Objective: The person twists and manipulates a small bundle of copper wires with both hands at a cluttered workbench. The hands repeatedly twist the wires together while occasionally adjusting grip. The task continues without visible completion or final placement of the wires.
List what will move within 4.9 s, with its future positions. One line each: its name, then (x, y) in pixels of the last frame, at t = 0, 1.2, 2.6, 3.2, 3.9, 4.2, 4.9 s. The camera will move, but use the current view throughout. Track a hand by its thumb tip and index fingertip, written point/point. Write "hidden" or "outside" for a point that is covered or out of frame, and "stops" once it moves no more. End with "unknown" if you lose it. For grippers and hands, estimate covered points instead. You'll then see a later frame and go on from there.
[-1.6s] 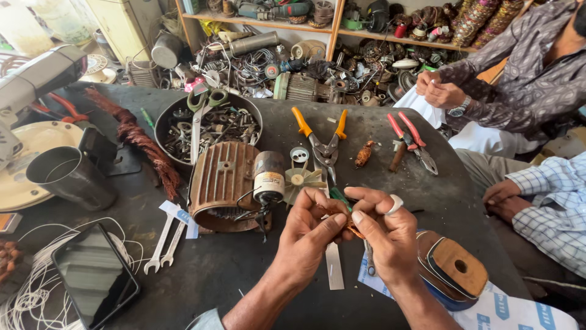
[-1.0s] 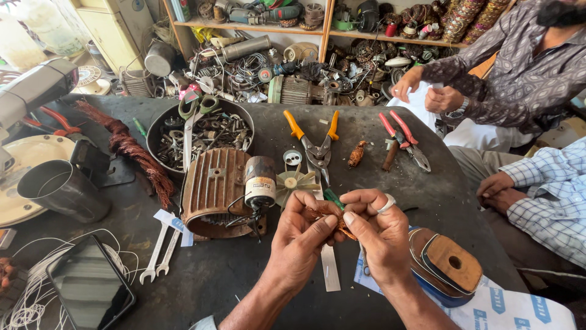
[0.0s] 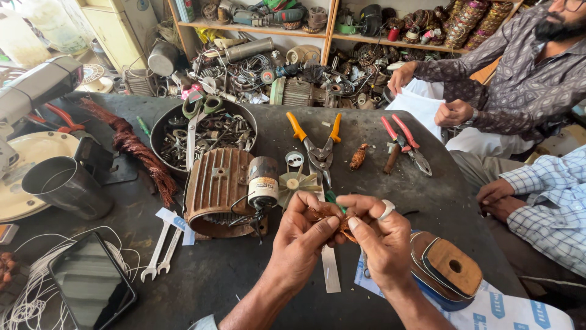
small bundle of copper wires: (339, 224) (338, 221) (333, 218) (327, 218) stops
left hand: (332, 219)/(319, 208) (332, 218)/(316, 210) (330, 217)/(317, 208) (331, 219)/(316, 208) (329, 218)/(313, 210) (329, 220)/(314, 208) (321, 213)/(307, 203)
right hand: (353, 219)/(344, 203) (352, 220)/(350, 204) (347, 211)/(343, 207) (343, 212)/(336, 209) (343, 216)/(335, 210) (340, 216)/(335, 210) (347, 206)/(341, 208)

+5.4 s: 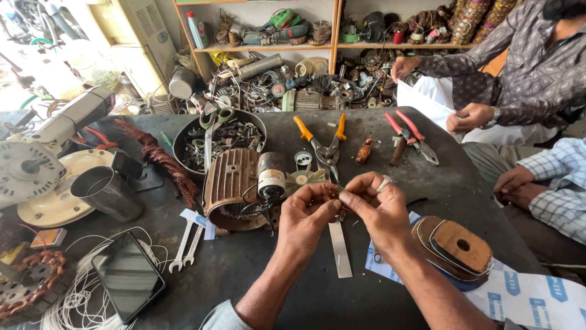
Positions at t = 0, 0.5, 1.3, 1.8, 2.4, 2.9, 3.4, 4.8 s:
small bundle of copper wires: (334, 194) (334, 201) (328, 197) (476, 225) (442, 210) (353, 214) (347, 217) (343, 218)
left hand: (336, 202)/(335, 191) (329, 197)/(324, 191) (330, 197)/(325, 189) (469, 227)/(474, 212) (434, 203)/(438, 193) (349, 210)/(350, 205) (338, 207)/(333, 207) (340, 209)/(339, 211)
right hand: (343, 194)/(346, 191) (342, 198)/(336, 185) (343, 200)/(343, 201) (482, 220)/(473, 214) (449, 200)/(442, 198) (358, 201)/(356, 201) (355, 209)/(356, 192) (351, 215)/(350, 194)

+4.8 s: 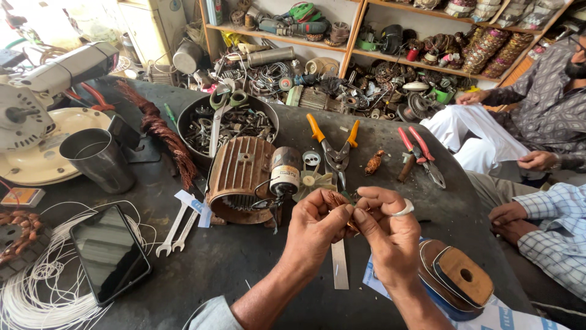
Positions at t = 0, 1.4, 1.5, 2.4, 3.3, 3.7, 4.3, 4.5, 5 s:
left hand: (348, 206)/(346, 207) (353, 212)/(345, 210) (354, 213)/(344, 210) (353, 213)/(345, 210) (358, 215)/(348, 213) stops
right hand: (359, 213)/(361, 192) (365, 213)/(369, 208) (367, 212)/(372, 200) (368, 215)/(368, 203) (370, 216)/(370, 202) (368, 217)/(365, 203) (368, 218)/(363, 199) (368, 218)/(368, 202) (370, 221)/(362, 200)

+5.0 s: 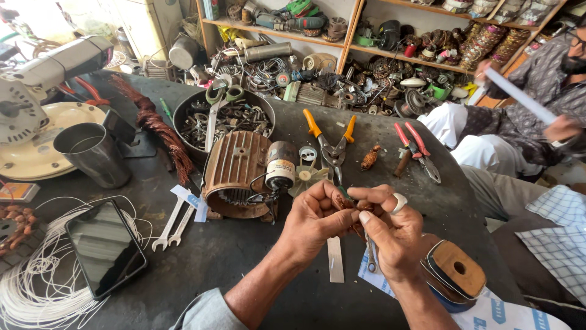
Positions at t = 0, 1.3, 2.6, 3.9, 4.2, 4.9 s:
left hand: (355, 211)/(342, 207) (346, 203)/(337, 200) (345, 202)/(336, 201) (349, 208)/(339, 204) (349, 206)/(341, 201) (341, 200)/(336, 198)
right hand: (365, 215)/(357, 194) (361, 209)/(359, 200) (360, 207)/(358, 189) (360, 209)/(359, 191) (360, 203)/(356, 200) (356, 208)/(357, 190)

